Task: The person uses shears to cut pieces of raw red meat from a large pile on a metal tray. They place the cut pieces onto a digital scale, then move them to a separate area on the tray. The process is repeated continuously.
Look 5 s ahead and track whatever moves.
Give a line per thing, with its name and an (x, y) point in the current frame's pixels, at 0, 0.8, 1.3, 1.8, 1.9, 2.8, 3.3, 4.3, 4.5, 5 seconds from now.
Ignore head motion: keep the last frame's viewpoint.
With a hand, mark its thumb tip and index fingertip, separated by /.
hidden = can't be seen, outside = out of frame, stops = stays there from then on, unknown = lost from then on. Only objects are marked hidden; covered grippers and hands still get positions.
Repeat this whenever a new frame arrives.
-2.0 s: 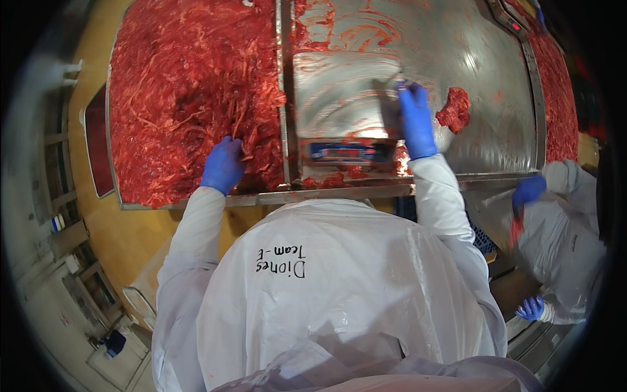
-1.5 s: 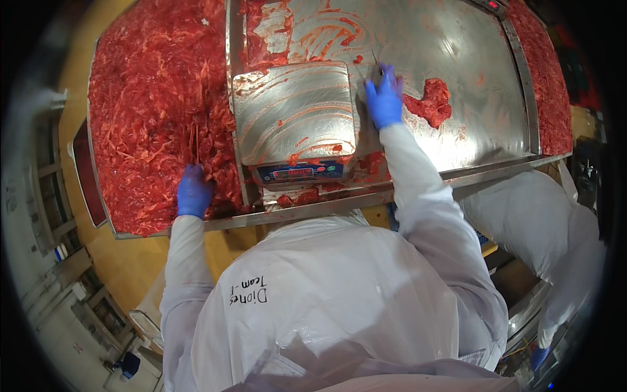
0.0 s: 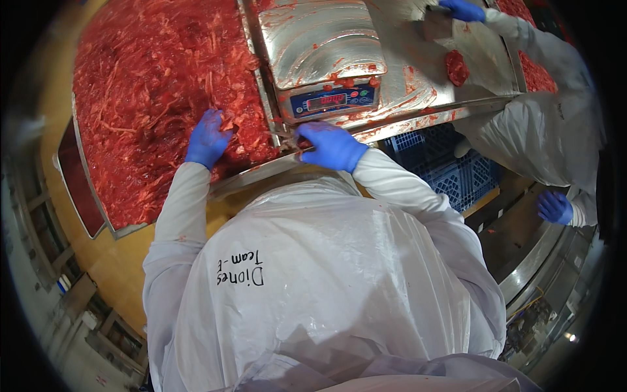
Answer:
metal shears: (290, 137) (357, 29) (406, 13) (350, 72) (350, 100) (380, 110) (358, 97) (301, 91) (243, 84) (412, 63)
portion of raw red meat: (225, 122) outside (329, 40) (331, 40) stops
left hand: (230, 131)/(220, 112) (216, 16)/outside (312, 34)/(307, 14) (268, 68)/(265, 63) (271, 72)/(267, 67) (171, 110)/(162, 99) (302, 83)/(302, 71) (251, 117)/(248, 106) (244, 121)/(242, 112) (132, 176)/(125, 182)
right hand: (305, 155)/(303, 137) (354, 40)/(334, 37) (398, 16)/(385, 13) (354, 91)/(348, 97) (356, 109)/(345, 117) (391, 110)/(379, 103) (364, 116)/(351, 115) (307, 100)/(297, 101) (267, 114)/(258, 97) (401, 68)/(408, 57)

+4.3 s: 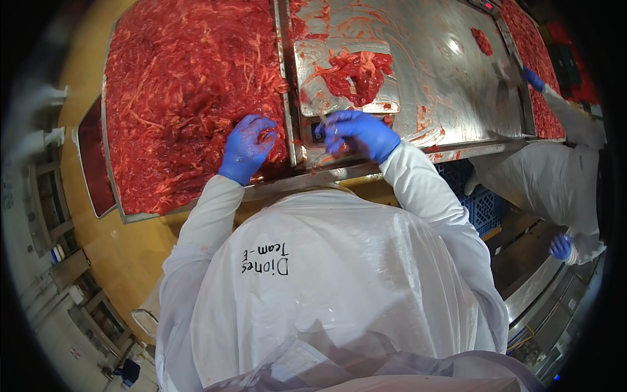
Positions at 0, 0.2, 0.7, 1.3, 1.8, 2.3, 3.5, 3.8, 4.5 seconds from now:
metal shears: (321, 120) (272, 106) (426, 102) (403, 124) (425, 134) (386, 109) (342, 110) (336, 102) (323, 152)
portion of raw red meat: hidden hidden hidden (284, 94) (349, 82) (356, 78) (346, 80) stops
left hand: (274, 135)/(273, 125) (266, 138)/(266, 128) (152, 166)/(143, 170) (282, 107)/(288, 93) (258, 84)/(254, 68) (321, 96)/(318, 91) (316, 112)/(315, 106) (314, 117)/(314, 112) (244, 128)/(246, 119)
right hand: (326, 129)/(317, 128) (289, 136)/(284, 120) (415, 106)/(423, 96) (391, 137)/(407, 123) (407, 146)/(412, 135) (387, 130)/(379, 128) (349, 122)/(340, 123) (340, 108)/(334, 111) (342, 172)/(334, 165)

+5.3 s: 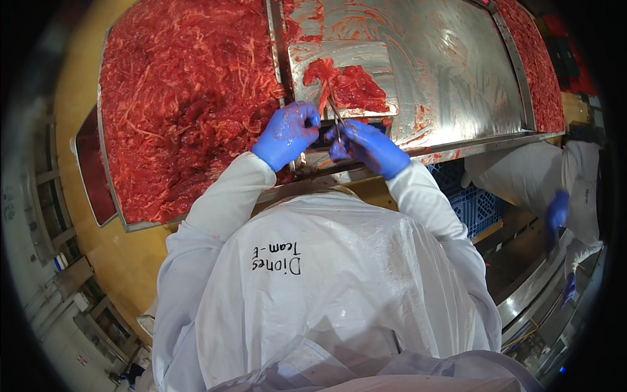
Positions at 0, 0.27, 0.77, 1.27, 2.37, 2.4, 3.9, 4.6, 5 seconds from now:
metal shears: (336, 120) (335, 119) (317, 110) (417, 112) (409, 117) (409, 117) (376, 135) (350, 103) (424, 120)
portion of raw red meat: (345, 85) (344, 87) (344, 87) (460, 70) (460, 70) (460, 70) hidden hidden hidden
portion of raw red meat: hidden hidden hidden hidden (311, 90) (323, 81) (344, 77) stops
left hand: (308, 129)/(310, 123) (296, 132)/(294, 128) (293, 159)/(296, 157) (233, 96)/(211, 73) (300, 100)/(297, 98) (317, 98)/(316, 91) (299, 115)/(299, 109) (270, 152)/(271, 146) (211, 111)/(197, 89)
right hand: (344, 131)/(333, 136) (343, 138)/(336, 140) (323, 124)/(316, 125) (411, 132)/(411, 126) (395, 133)/(406, 123) (395, 133)/(406, 123) (377, 132)/(367, 138) (351, 117)/(342, 116) (406, 141)/(404, 132)

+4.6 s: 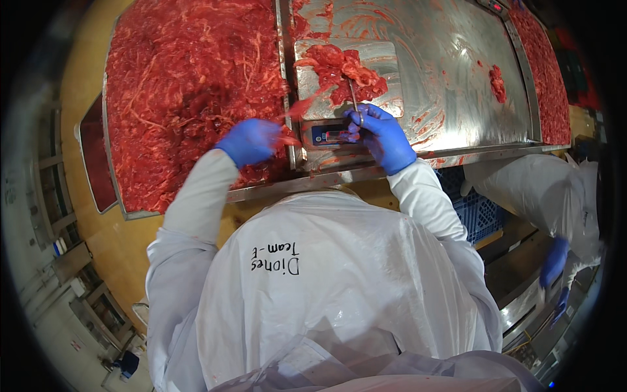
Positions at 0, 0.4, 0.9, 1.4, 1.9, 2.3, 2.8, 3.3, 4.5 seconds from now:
metal shears: (355, 103) (429, 125) (343, 111) (353, 115) (344, 108) (310, 154) (391, 109) (368, 125) (421, 110)
portion of raw red meat: (343, 73) (343, 73) (343, 73) (361, 76) (360, 76) (360, 76) (364, 77) (370, 83) (370, 83)
left hand: (272, 147)/(273, 141) (215, 103)/(202, 81) (318, 97)/(320, 89) (329, 102)/(326, 96) (319, 114)/(317, 109) (252, 109)/(249, 97) (337, 78)/(339, 50) (293, 107)/(294, 90) (230, 143)/(230, 135)
right hand: (355, 118)/(346, 116) (409, 145)/(408, 135) (349, 133)/(345, 133) (362, 130)/(351, 132) (351, 115)/(342, 118) (322, 168)/(319, 165) (390, 120)/(385, 108) (379, 147)/(371, 143) (409, 118)/(422, 109)

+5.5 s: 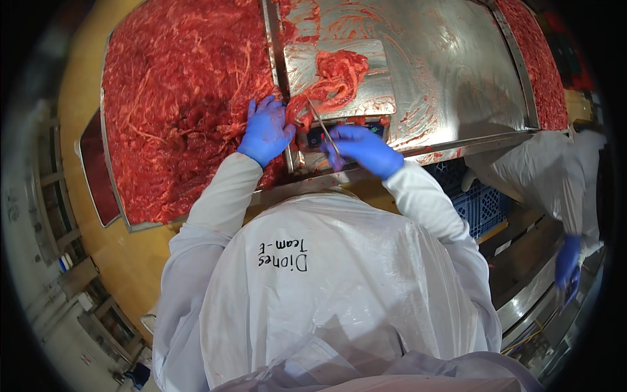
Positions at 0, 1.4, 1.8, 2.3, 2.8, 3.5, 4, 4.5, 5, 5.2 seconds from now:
metal shears: (323, 127) (373, 71) (397, 121) (367, 151) (354, 115) (312, 114) (421, 137) (373, 93) (377, 123) (405, 131)
portion of raw red meat: (334, 78) (349, 73) (345, 79) stops
left hand: (290, 126)/(285, 110) (323, 94)/(331, 67) (276, 142)/(276, 139) (274, 131)/(273, 113) (304, 109)/(304, 91) (295, 117)/(285, 117) (204, 132)/(195, 123) (291, 108)/(289, 90) (306, 112)/(308, 102) (249, 105)/(246, 88)
right hand: (335, 146)/(330, 145) (359, 99)/(359, 92) (381, 144)/(379, 134) (368, 170)/(363, 157) (348, 145)/(345, 135) (323, 124)/(316, 130) (409, 160)/(404, 148) (362, 120)/(364, 115) (371, 151)/(373, 143) (393, 154)/(396, 144)

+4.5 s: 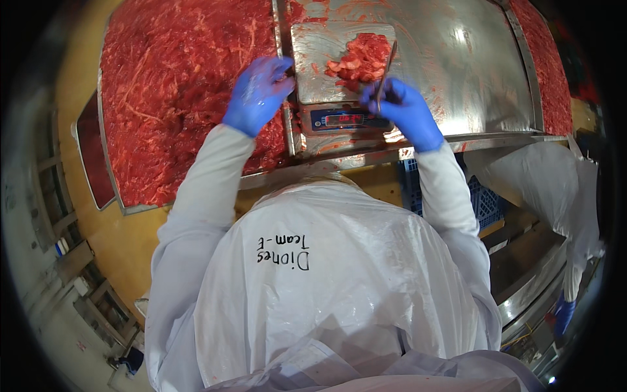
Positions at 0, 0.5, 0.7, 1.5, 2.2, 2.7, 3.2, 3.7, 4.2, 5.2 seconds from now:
metal shears: (385, 78) (386, 110) (414, 121) (350, 40) (410, 111) (412, 115) (415, 113) (420, 132) (344, 112) (455, 116)
portion of raw red meat: (362, 59) (362, 59) (362, 59) (393, 41) (439, 49) (439, 49) (439, 49) (439, 49) (439, 49) hidden
portion of raw red meat: hidden hidden hidden hidden (315, 47) (356, 60) (356, 60) (356, 60) (356, 60) (443, 100)
left hand: (298, 89)/(296, 70) (314, 93)/(316, 82) (253, 84)/(251, 66) (270, 98)/(272, 73) (316, 62)/(316, 49) (261, 118)/(260, 114) (346, 56)/(341, 50) (269, 130)/(273, 115) (298, 86)/(298, 76) (341, 76)/(341, 41)
right hand: (371, 106)/(374, 100) (378, 139)/(381, 131) (400, 143)/(404, 134) (344, 56)/(349, 35) (396, 123)/(407, 115) (397, 130)/(405, 120) (398, 126)/(406, 119) (403, 146)/(409, 135) (352, 131)/(349, 126) (469, 106)/(454, 99)

